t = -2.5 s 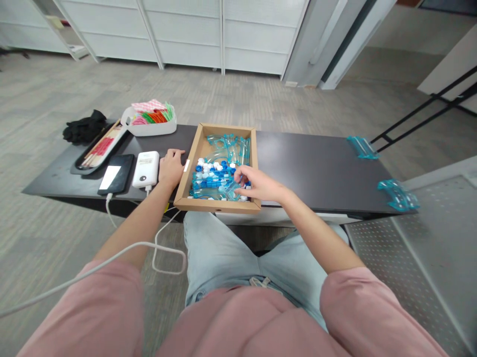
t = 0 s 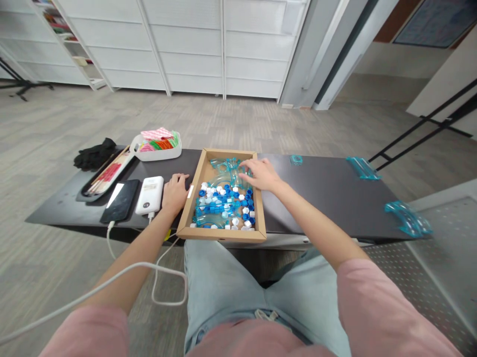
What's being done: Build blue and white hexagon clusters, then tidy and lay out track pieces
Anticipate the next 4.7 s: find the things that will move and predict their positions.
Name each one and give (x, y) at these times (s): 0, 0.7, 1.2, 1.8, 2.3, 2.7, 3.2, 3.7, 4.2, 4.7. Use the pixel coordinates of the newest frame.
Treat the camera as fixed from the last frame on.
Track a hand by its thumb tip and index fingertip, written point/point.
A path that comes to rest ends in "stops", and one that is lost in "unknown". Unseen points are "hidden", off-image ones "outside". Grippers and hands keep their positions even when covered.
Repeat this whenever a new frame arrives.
teal sloped track piece: (234, 173) (236, 155) (309, 161) (309, 165) (302, 167) (305, 166) (306, 167) stops
right hand: (239, 175)/(239, 169) (235, 165)/(234, 163) (304, 169)/(303, 165) (307, 170)/(307, 162) (302, 171)/(300, 165) (304, 169)/(303, 165) (309, 167)/(311, 162) (243, 184)/(243, 183) (237, 185)/(243, 180) (245, 186)/(244, 183)

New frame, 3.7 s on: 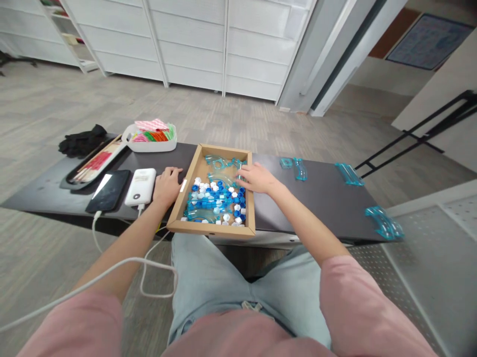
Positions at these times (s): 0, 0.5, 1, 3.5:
teal straight track piece: (240, 174) (238, 173) (239, 166) (321, 172)
right hand: (237, 182)/(237, 181) (231, 182)/(237, 178) (238, 184)/(238, 181) (330, 179)/(330, 178)

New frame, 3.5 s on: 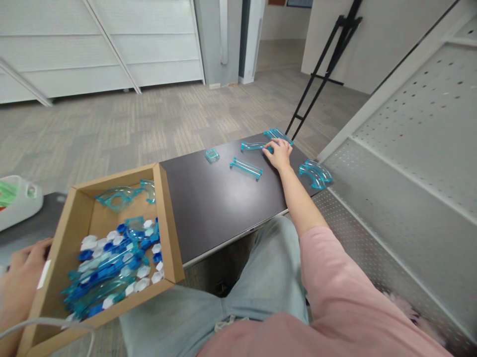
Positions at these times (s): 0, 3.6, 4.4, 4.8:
teal sloped track piece: (246, 169) (246, 169) (237, 153) (229, 156)
teal straight track piece: (254, 146) (265, 140) stops
right hand: (264, 150)/(264, 149) (268, 144)/(265, 145) (238, 159)/(234, 153) (230, 162)/(227, 155)

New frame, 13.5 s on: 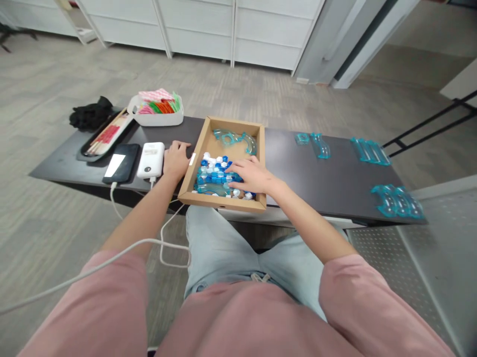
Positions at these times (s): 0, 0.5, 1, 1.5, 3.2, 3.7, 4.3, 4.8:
teal curved track piece: (211, 188) (211, 188) (211, 188) (211, 188) (369, 197) (370, 197) stops
right hand: (227, 185)/(224, 176) (224, 187)/(219, 175) (229, 172)/(227, 164) (224, 186)/(224, 189) (363, 207)/(362, 201) (366, 208)/(365, 201) (362, 204)/(356, 196) (257, 155)/(258, 150)

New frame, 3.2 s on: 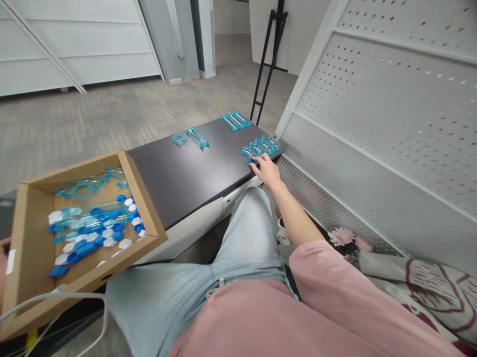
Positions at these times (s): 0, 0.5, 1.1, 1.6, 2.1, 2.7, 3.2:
teal curved track piece: (117, 177) (117, 177) (117, 177) (117, 177) (106, 175) (105, 173) (101, 168)
right hand: (251, 164)/(250, 159) (252, 163)/(251, 158) (243, 165)/(239, 161) (130, 184)/(131, 178) (116, 177)/(128, 176) (109, 173)/(116, 169) (118, 168)/(109, 159)

